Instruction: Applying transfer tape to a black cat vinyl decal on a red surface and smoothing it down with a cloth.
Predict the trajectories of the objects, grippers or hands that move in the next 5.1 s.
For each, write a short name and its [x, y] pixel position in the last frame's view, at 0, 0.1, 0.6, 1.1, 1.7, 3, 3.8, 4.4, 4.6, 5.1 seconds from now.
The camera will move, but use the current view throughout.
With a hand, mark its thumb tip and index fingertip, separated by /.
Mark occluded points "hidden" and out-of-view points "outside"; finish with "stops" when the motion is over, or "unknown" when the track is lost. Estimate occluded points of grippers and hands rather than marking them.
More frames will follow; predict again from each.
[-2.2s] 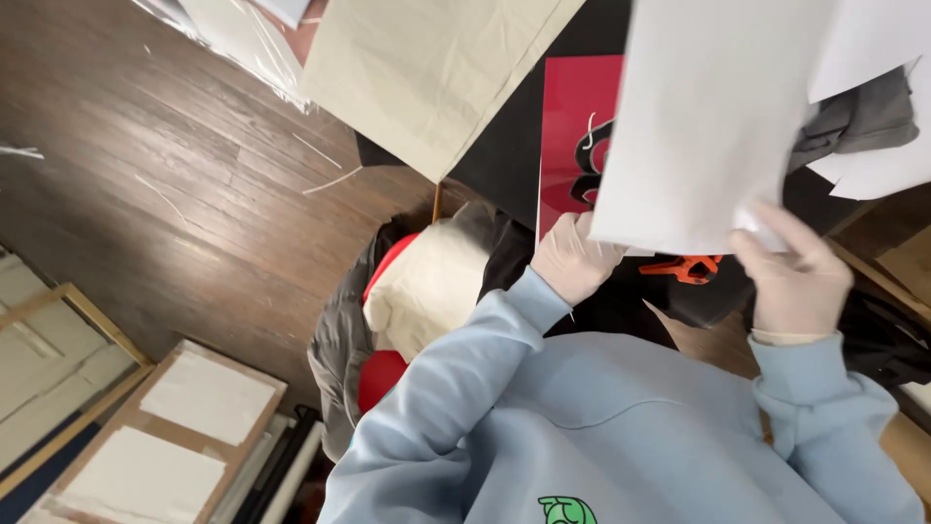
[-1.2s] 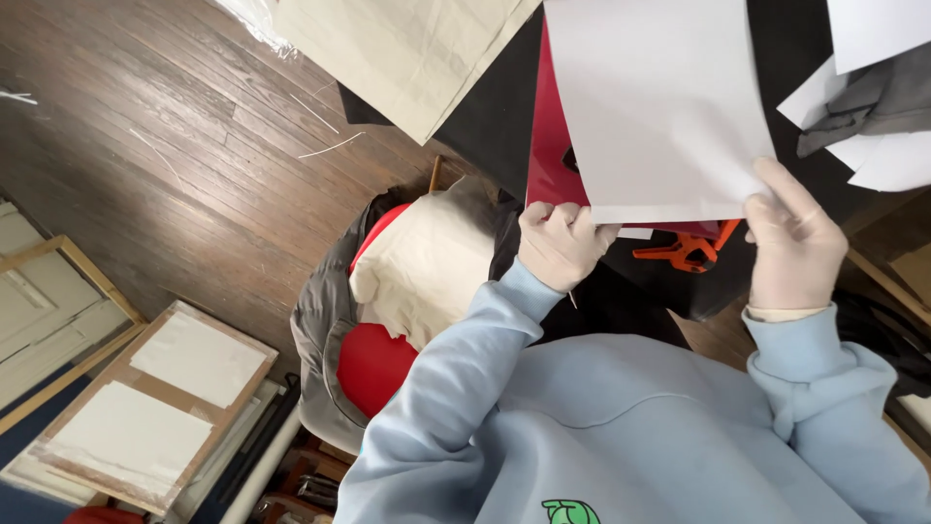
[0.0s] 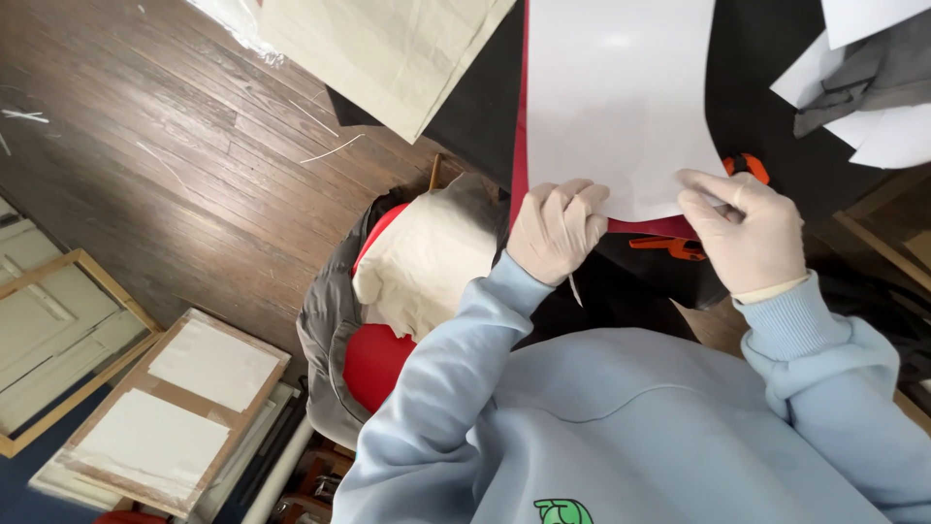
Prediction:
white glossy transfer sheet: [617, 99] [618, 100] [619, 102] [618, 103] [624, 101] [616, 101] [589, 103] [597, 102] [600, 101] [605, 99]
red sheet with black cat design: [519, 153] [520, 152] [521, 158] [520, 173] [525, 160] [522, 108] [671, 103] [508, 169] [510, 174] [519, 94]
dark gray cloth: [870, 80] [870, 80] [870, 80] [870, 80] [870, 80] [851, 91] outside [580, 4] outside outside
left hand: [589, 203]/[597, 189] [592, 208]/[595, 203] [587, 206]/[590, 209] [590, 217]/[604, 205] [608, 201]/[608, 192] [578, 206]/[589, 204] [576, 211]/[580, 201] [577, 213]/[579, 205] [578, 210]/[581, 201] [573, 205]/[577, 204]
right hand: [685, 200]/[687, 175] [683, 198]/[682, 176] [675, 235]/[666, 200] [685, 231]/[664, 198] [687, 239]/[665, 206] [830, 71]/[828, 20] [667, 12]/[629, 10] [610, 19]/[571, 12] [605, 14]/[563, 1] [629, 12]/[594, 3]

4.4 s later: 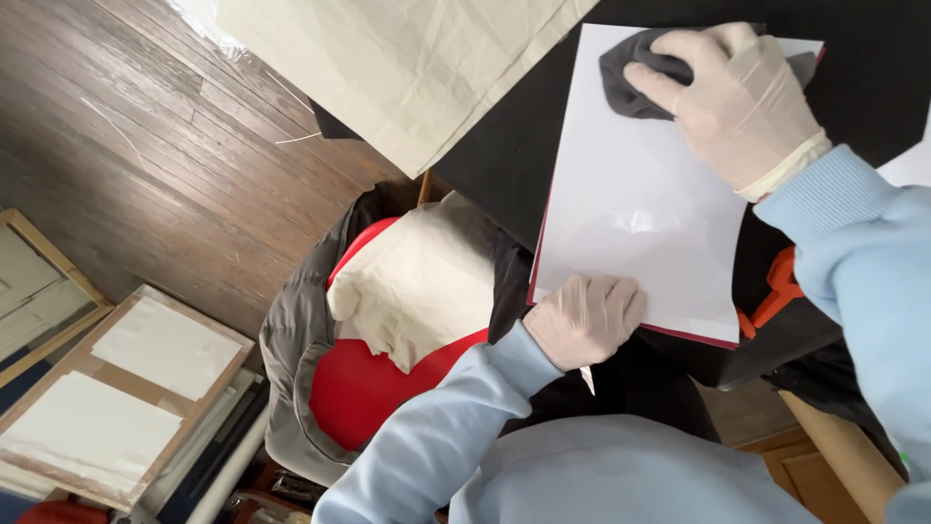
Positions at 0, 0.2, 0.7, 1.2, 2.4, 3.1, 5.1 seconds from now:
red sheet with black cat design: [541, 240] [543, 247] [564, 158] [563, 162] [550, 205] [556, 184] [552, 225]
dark gray cloth: [655, 70] [654, 58] [679, 66] [644, 93] [616, 118] [702, 89] [776, 143]
right hand: [683, 88]/[639, 74] [678, 82]/[632, 60] [707, 84]/[667, 67] [665, 120]/[625, 93] [639, 146]/[595, 122] [745, 117]/[697, 89] [775, 105]/[784, 119]

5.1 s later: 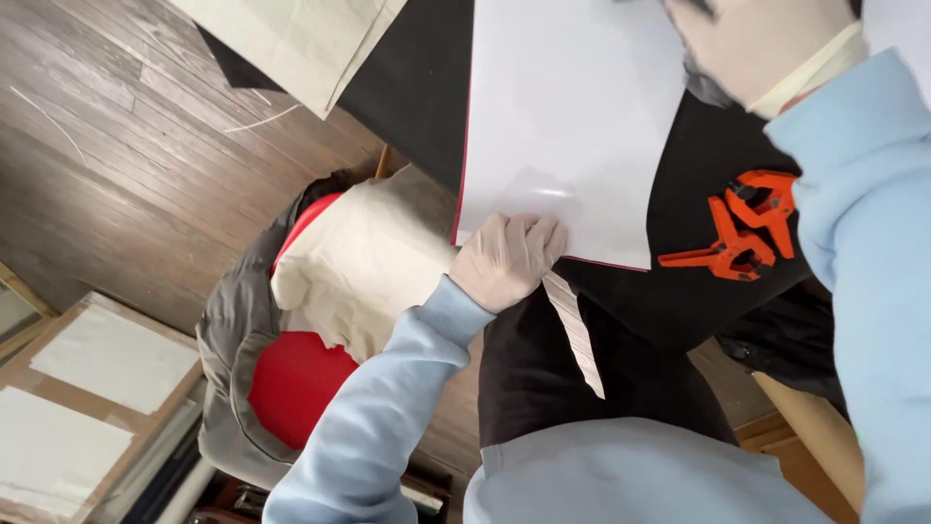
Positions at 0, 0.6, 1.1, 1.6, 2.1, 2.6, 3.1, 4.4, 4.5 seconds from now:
white glossy transfer sheet: [575, 109] [561, 109] [546, 128] [540, 118] [536, 124] [550, 115] [557, 98] [566, 111] [563, 108]
red sheet with black cat design: [463, 160] [457, 162] [696, 25] [697, 5] [685, 32] [694, 10] [688, 33] [461, 129] [461, 124]
dark gray cloth: [701, 65] [607, 149] [529, 32] [520, 21] [515, 56] [570, 52] [633, 182] [647, 19] [656, 1]
right hand: [691, 11]/[707, 34] [634, 168]/[576, 154] [568, 37]/[519, 7] [555, 32]/[547, 3] [554, 77]/[503, 47] [607, 88]/[564, 53] [625, 178]/[579, 161] [681, 35]/[638, 4] [699, 21]/outside

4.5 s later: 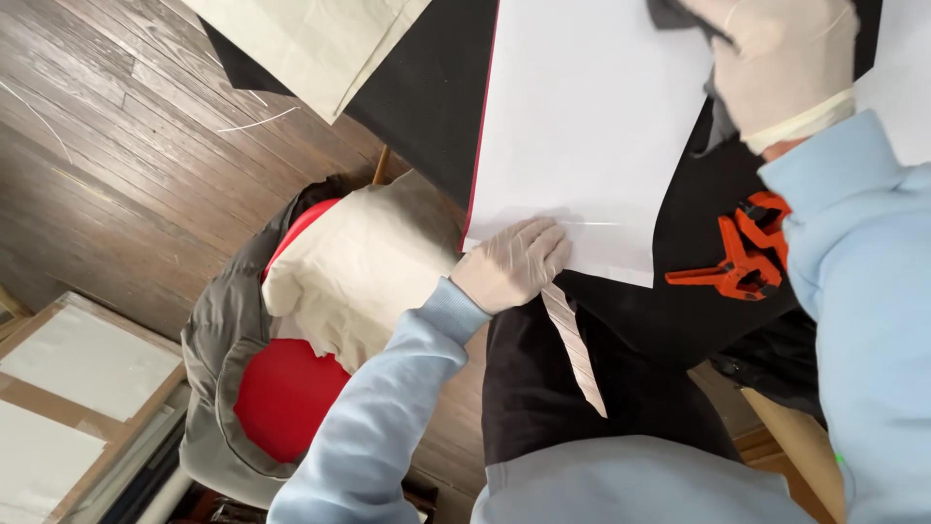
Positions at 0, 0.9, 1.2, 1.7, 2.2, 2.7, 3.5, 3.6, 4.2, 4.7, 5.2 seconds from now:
white glossy transfer sheet: [585, 119] [584, 126] [579, 116] [575, 122] [586, 82] [579, 120] [579, 116] [578, 115] [583, 105] [612, 112] [618, 128]
red sheet with black cat design: [482, 131] [477, 156] [469, 196] [479, 138] [479, 107] [475, 118] [475, 106] [473, 105] [488, 68] hidden hidden
dark gray cloth: [684, 17] [573, 64] [654, 50] [575, 18] [588, 121] [578, 192] [582, 220] [581, 225] [613, 144] [556, 187] [549, 253]
left hand: [549, 251]/[561, 236] [545, 253]/[556, 234] [543, 251]/[553, 233] [544, 246]/[550, 234] [538, 243]/[546, 225] [539, 242]/[543, 229] [524, 256]/[548, 174] [521, 256]/[546, 177] [545, 120]/[570, 104] [546, 64]/[593, 27] [555, 107]/[603, 49]
right hand: [725, 39]/[696, 8] [598, 66]/[563, 60] outside [598, 32]/outside [627, 160]/[569, 132] [614, 230]/[561, 207] [609, 253]/[574, 228] [610, 256]/[574, 233] [641, 177]/[617, 143] [560, 232]/[529, 193] [495, 279]/[474, 264]

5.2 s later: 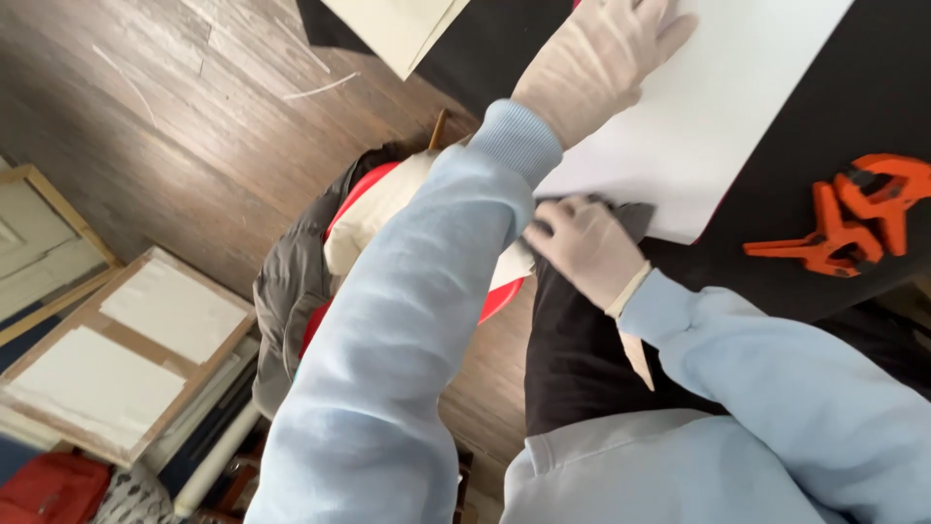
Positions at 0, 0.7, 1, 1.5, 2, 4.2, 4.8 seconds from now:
white glossy transfer sheet: [698, 84] [709, 68] [710, 85] [689, 90] [664, 87] outside outside
red sheet with black cat design: hidden hidden [730, 192] [726, 200] outside [642, 86] [674, 58]
dark gray cloth: [611, 218] [645, 116] [669, 148] [535, 315] [748, 286] hidden [688, 296]
left hand: [629, 62]/outside [627, 17]/outside [625, 17]/outside [621, 42]/[682, 3] [621, 129]/[553, 83] [516, 207]/[485, 182] [513, 175]/[480, 140]
right hand: [551, 244]/[531, 228] [639, 154]/[608, 118] [597, 172]/[573, 138] [548, 329]/[528, 324] [762, 237]/[754, 223] unknown

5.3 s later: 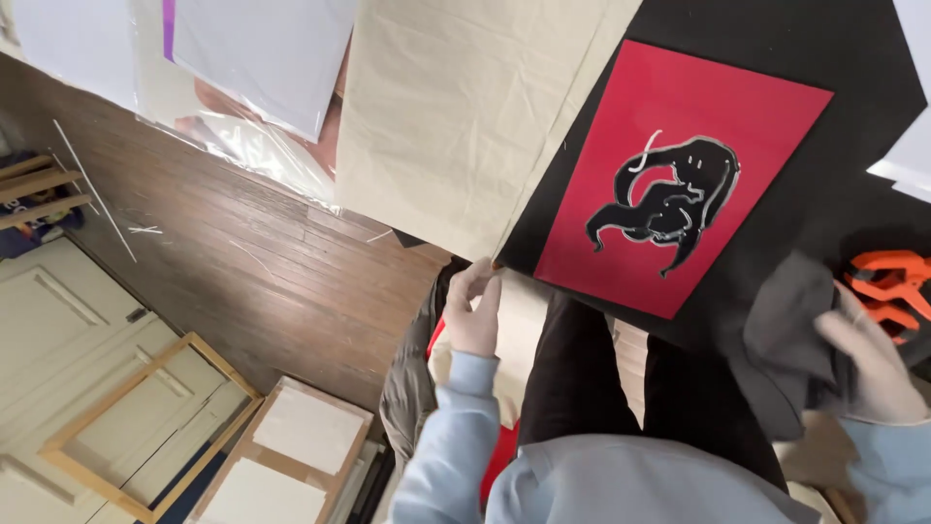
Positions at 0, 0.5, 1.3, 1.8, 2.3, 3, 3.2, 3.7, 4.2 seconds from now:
dark gray cloth: [793, 342] [686, 146] [740, 160] [775, 278] [656, 427] [705, 351] [702, 357] [743, 357] [787, 396]
cream fabric tote bag: [473, 109] [473, 109] [473, 109] [473, 109] [449, 129] [414, 127] [282, 176] [362, 241] [673, 182]
left hand: [499, 278]/[481, 257] [561, 309]/[550, 280] [517, 299]/[510, 278] [412, 193]/[342, 158] [434, 132]/[335, 80] [296, 162]/[289, 140] [202, 268]/[201, 248] [279, 413]/[277, 403] [520, 235]/[515, 214]
right hand: [819, 310]/[796, 277] [687, 168]/[688, 126] [756, 202]/[721, 175] [782, 279]/[744, 250] [689, 422]/[660, 417] [726, 368]/[696, 342] [720, 376]/[693, 348] [759, 378]/[726, 343] [806, 419]/[768, 387]

